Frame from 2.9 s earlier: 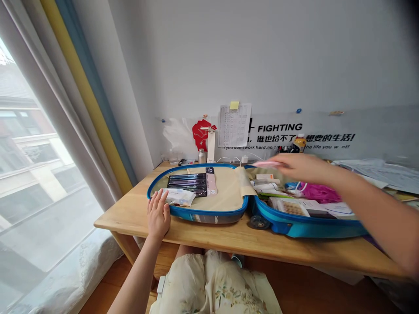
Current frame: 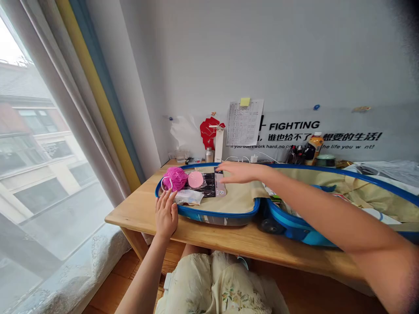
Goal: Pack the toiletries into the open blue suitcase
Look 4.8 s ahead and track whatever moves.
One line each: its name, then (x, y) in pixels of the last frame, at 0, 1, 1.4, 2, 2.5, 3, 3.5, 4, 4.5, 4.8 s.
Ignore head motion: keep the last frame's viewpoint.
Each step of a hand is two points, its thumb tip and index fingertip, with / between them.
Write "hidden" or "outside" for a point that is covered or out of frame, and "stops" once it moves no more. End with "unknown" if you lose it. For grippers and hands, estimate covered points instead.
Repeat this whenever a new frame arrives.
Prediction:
pack of cotton swabs: (308, 212) (308, 212) (308, 212) (282, 207) (213, 183) (195, 198) stops
long white carton: (334, 213) (334, 213) (334, 213) (334, 213) (334, 213) (334, 213) (334, 213) (311, 207) (292, 202) (285, 181)
right hand: (220, 182)/(216, 172) (254, 192)/(248, 185) (312, 216)/(289, 199) (289, 218)/(271, 201) (214, 177)/(214, 174) (195, 204)/(192, 201) (244, 176)/(240, 175) unknown

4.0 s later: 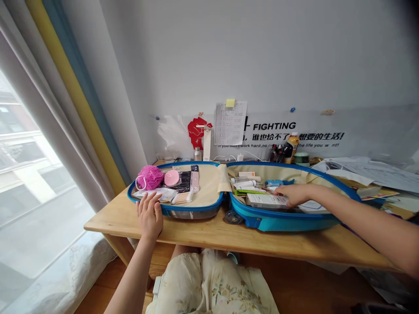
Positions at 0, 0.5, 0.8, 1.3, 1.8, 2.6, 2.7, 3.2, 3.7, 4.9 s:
long white carton: (274, 198) (272, 196) (265, 177) (195, 162) (171, 165) (174, 169) stops
black cylindrical bottle: hidden hidden (274, 206) (274, 206) (274, 206) (274, 206) (274, 206) (271, 207) hidden (185, 199)
left hand: (157, 202)/(162, 195) (157, 202)/(162, 195) (157, 202)/(162, 195) (157, 203)/(162, 196) (157, 203)/(162, 195) (157, 203)/(162, 196) (157, 203)/(162, 195) (157, 203)/(162, 195) (157, 202)/(161, 194) (177, 202)/(181, 191)

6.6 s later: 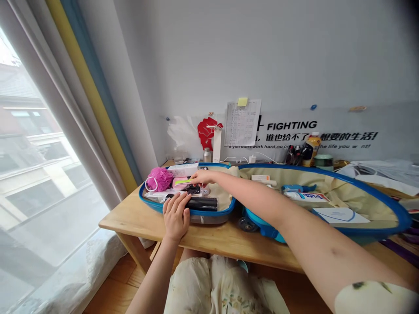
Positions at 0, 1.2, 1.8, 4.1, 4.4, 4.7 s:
slim pink comb: hidden (268, 209) (254, 167) (179, 186) stops
slim lime green comb: (277, 214) (277, 214) (277, 214) (268, 205) (256, 164) (201, 175)
right hand: (187, 183)/(190, 185) (281, 219)/(282, 216) (263, 170)/(271, 176) (277, 215)/(282, 209) (261, 178)/(263, 173) (207, 182)/(210, 180)

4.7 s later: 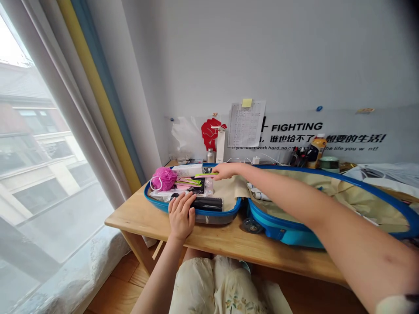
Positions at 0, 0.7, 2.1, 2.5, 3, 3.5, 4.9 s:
slim lime green comb: (206, 175) (189, 181) stops
flat white and blue box: (346, 221) (346, 221) (289, 170) (215, 185) (210, 186) stops
toothpaste tube: (322, 199) (322, 199) (322, 199) (322, 199) (322, 199) (322, 199) (307, 198)
right hand: (211, 183)/(214, 180) (191, 176)/(191, 172) (295, 173)/(274, 161) (216, 181)/(206, 183) (206, 189)/(203, 183) (215, 180)/(211, 173) (293, 197)/(300, 196)

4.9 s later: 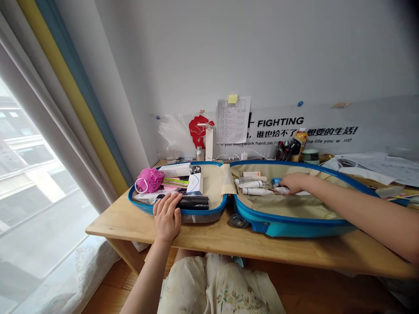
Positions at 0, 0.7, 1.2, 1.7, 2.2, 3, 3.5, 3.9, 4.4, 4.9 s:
toothpaste tube: (288, 190) (288, 172) (210, 169) (205, 179) (203, 186) stops
blue toothbrush case: (278, 181) (278, 181) (278, 181) (278, 181) (278, 181) (283, 170) (194, 178) (188, 192) stops
right hand: (278, 189)/(284, 188) (288, 169)/(288, 164) (214, 157)/(218, 159) unknown

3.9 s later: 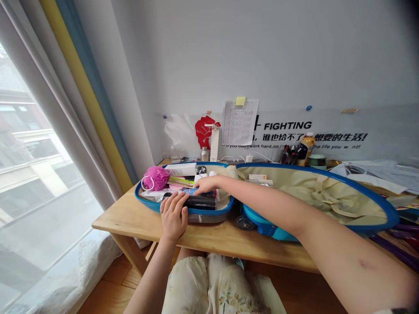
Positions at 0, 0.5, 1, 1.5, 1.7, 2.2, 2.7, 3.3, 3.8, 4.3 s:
small white tube: (257, 187) (257, 187) (256, 186) (246, 171) (205, 170) (172, 189) stops
small white bottle: (262, 194) (262, 194) (262, 194) (262, 194) (262, 194) (262, 194) (262, 194) (256, 182) (210, 160) (183, 181)
right hand: (193, 197)/(198, 196) (231, 171)/(230, 170) (265, 193)/(261, 187) (249, 176)/(250, 176) (207, 177)/(211, 175) (178, 189)/(179, 187) (242, 176)/(245, 174) (256, 188)/(257, 185) (202, 159)/(207, 160) (181, 184)/(186, 183)

